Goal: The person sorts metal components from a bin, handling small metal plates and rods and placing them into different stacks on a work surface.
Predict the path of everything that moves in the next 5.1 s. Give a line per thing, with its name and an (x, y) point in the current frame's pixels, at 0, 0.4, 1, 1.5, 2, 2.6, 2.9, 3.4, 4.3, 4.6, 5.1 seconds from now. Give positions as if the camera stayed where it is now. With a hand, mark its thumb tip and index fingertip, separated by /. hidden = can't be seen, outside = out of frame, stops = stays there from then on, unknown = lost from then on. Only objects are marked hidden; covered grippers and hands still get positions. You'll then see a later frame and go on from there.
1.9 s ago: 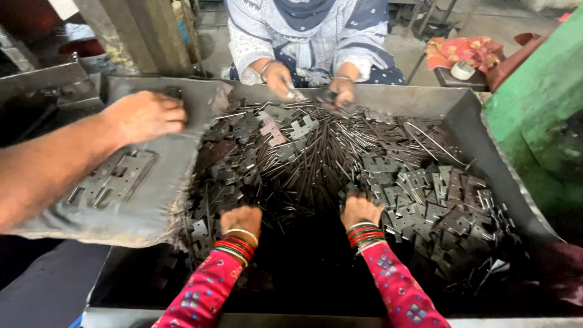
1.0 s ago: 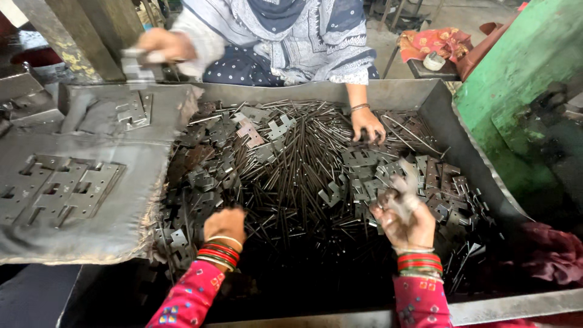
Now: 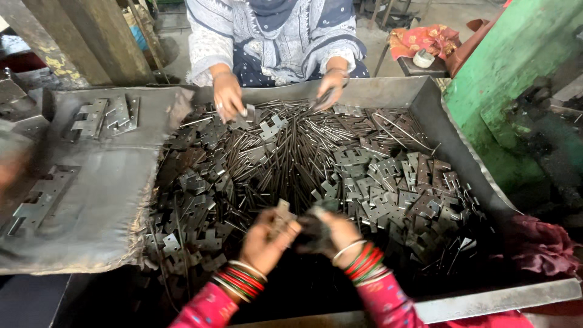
notched metal hinge plate: (281, 220) (192, 164) (88, 193) (88, 193) (88, 193) hidden hidden hidden hidden hidden hidden
notched metal hinge plate: (312, 230) (195, 160) (107, 194) (107, 194) (107, 194) hidden hidden hidden hidden hidden hidden
notched metal hinge plate: hidden hidden hidden hidden (255, 236) (294, 234) (220, 175) (65, 196) stops
notched metal hinge plate: hidden hidden hidden (439, 199) (359, 212) (312, 231) (224, 171) (86, 197) stops
notched metal hinge plate: hidden hidden hidden hidden hidden hidden hidden hidden hidden (255, 232) (276, 224)
notched metal hinge plate: hidden hidden hidden hidden hidden hidden hidden hidden (415, 225) (340, 226) (356, 228)
left hand: (286, 224)/(280, 212) (184, 198)/(182, 180) (239, 230)/(239, 229) (225, 240)/(223, 226) (254, 220)/(251, 216) (302, 246)/(295, 225) (211, 204)/(211, 187) (211, 197)/(193, 191) (234, 231)/(227, 231) (250, 220)/(257, 221) (277, 222)/(278, 214)
right hand: (323, 213)/(309, 214) (345, 202)/(354, 195) (394, 194)/(396, 191) (443, 211)/(437, 197) (358, 223)/(365, 213) (320, 220)/(306, 218) (329, 222)/(342, 209) (360, 222)/(368, 205) (421, 214)/(408, 208) (336, 234)/(345, 226) (356, 216)/(343, 215)

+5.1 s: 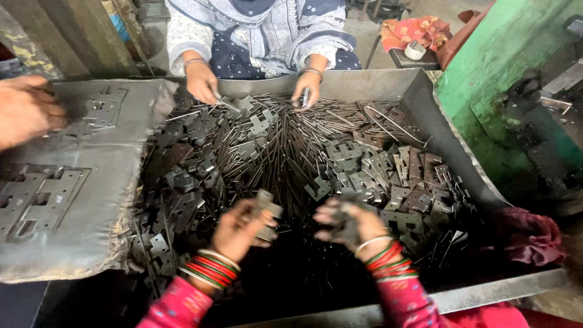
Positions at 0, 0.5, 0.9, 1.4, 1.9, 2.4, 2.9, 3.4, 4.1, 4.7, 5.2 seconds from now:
notched metal hinge plate: (265, 217) (255, 211) (293, 237) (170, 148) outside hidden hidden hidden hidden hidden hidden
notched metal hinge plate: (346, 219) (260, 207) (296, 234) (174, 143) outside hidden hidden hidden hidden hidden hidden
notched metal hinge plate: hidden hidden hidden (325, 215) (292, 260) (344, 266) (293, 285) (313, 230) (296, 226) (319, 221) (339, 215)
notched metal hinge plate: hidden hidden hidden hidden hidden hidden (225, 209) (238, 223) (236, 226) (222, 225) (215, 218)
thin metal hinge pin: hidden hidden hidden hidden hidden hidden hidden (312, 234) (296, 233) (264, 239) hidden
left hand: (266, 214)/(268, 207) (247, 220)/(250, 203) (284, 252)/(287, 232) (155, 181)/(156, 154) outside (215, 241)/(213, 236) (217, 217)/(206, 210) (211, 202)/(219, 212) (229, 227)/(229, 219) (217, 225)/(216, 217) (218, 210)/(217, 209)
right hand: (346, 207)/(333, 205) (352, 216)/(362, 206) (358, 209)/(365, 205) (349, 210)/(327, 212) (301, 271)/(295, 260) (350, 244)/(338, 255) (294, 268)/(281, 269) (323, 237)/(321, 224) (294, 236)/(300, 225) (275, 248)/(280, 242) (344, 201)/(336, 198)

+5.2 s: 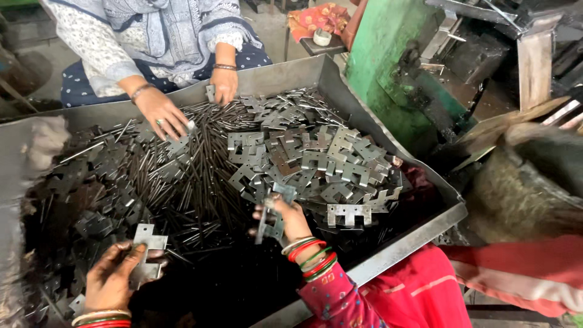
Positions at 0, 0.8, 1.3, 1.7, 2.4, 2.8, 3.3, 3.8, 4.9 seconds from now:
U-shaped metal tongs: (96, 316) (96, 316) (101, 292) (105, 276) (166, 270) (241, 237) (252, 233) (204, 247) (285, 237)
notched metal hinge plate: (274, 214) outside outside outside outside hidden hidden hidden hidden
notched metal hinge plate: (148, 255) outside outside outside outside hidden hidden hidden hidden
left hand: (140, 248)/(141, 247) outside (128, 271)/(111, 280) (121, 270)/(72, 265) (174, 242)/(156, 230) (197, 315)/(195, 293) outside/(184, 327) (87, 305)/(81, 300) (141, 317)/(126, 287)
right hand: (269, 200)/(263, 199) (246, 276)/(242, 265) (243, 286)/(244, 270) (240, 286)/(242, 266) (200, 285)/(195, 257) (239, 259)/(225, 249) (249, 248)/(244, 242) (231, 250)/(225, 227) (327, 237)/(298, 209)

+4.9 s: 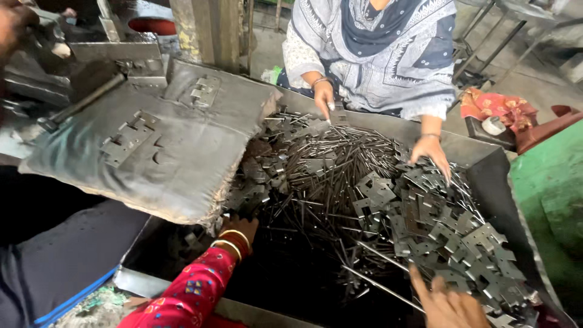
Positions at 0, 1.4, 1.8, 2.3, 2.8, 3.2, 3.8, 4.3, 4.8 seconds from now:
U-shaped metal tongs: (396, 281) (288, 262) (291, 261) (328, 246) (395, 266) (319, 233) (377, 279) (318, 254) (333, 250)
left hand: (249, 252)/(251, 224) (244, 225)/(238, 203) (278, 288)/(276, 231) (332, 246)/(328, 215) (403, 267)/(412, 247) (331, 242)/(337, 220) (421, 297)/(419, 285) (348, 273)/(345, 246) (352, 252)/(344, 232)
right hand: (432, 311)/(417, 266) (305, 255)/(276, 240) (298, 252)/(283, 231) (342, 239)/(340, 230) (430, 271)/(435, 257) (325, 229)/(328, 229) (431, 293)/(431, 281) (359, 267)/(356, 253) (358, 245)/(352, 236)

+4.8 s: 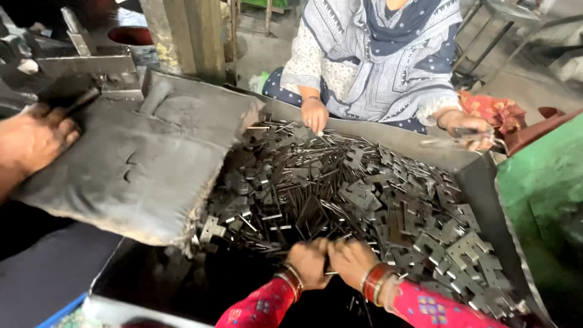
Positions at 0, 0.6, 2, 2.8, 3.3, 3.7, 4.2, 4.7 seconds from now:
U-shaped metal tongs: (314, 261) (374, 268) (227, 241) (290, 252) (243, 271) (356, 287) (259, 239) (333, 244)
left hand: (334, 263)/(325, 242) (418, 307)/(429, 287) (209, 279)/(210, 270) (201, 270)/(201, 260) (180, 257)/(177, 246) (203, 275)/(197, 257) (213, 273)/(208, 257) (218, 268)/(213, 253)
right hand: (339, 255)/(334, 246) (430, 310)/(429, 277) (232, 237)/(236, 235) (334, 277)/(324, 254) (268, 286)/(259, 264) (410, 295)/(383, 263) (300, 241)/(281, 221) (377, 272)/(358, 234)

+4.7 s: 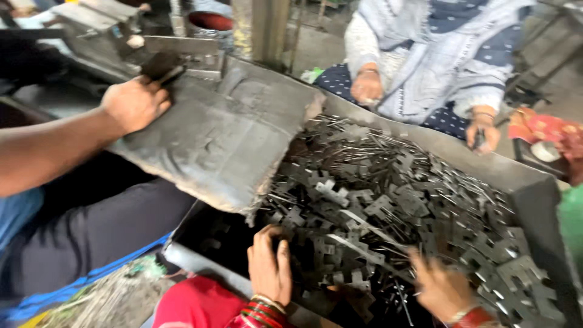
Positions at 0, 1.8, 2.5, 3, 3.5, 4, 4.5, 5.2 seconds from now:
U-shaped metal tongs: (378, 246) (271, 240) (436, 260) (448, 298) outside stops
notched metal hinge plate: hidden hidden hidden hidden hidden hidden (354, 256) (352, 243)
left hand: (283, 244)/(278, 230) (299, 267)/(292, 251) (415, 266)/(416, 244) (409, 316)/(434, 283) outside/(511, 323) (352, 256)/(349, 249) (354, 281)/(357, 264) (354, 245)/(353, 233)
right hand: (422, 281)/(407, 241) (575, 253)/(575, 250) outside outside outside (412, 288)/(424, 279) (395, 279)/(404, 268) (405, 297)/(395, 282)

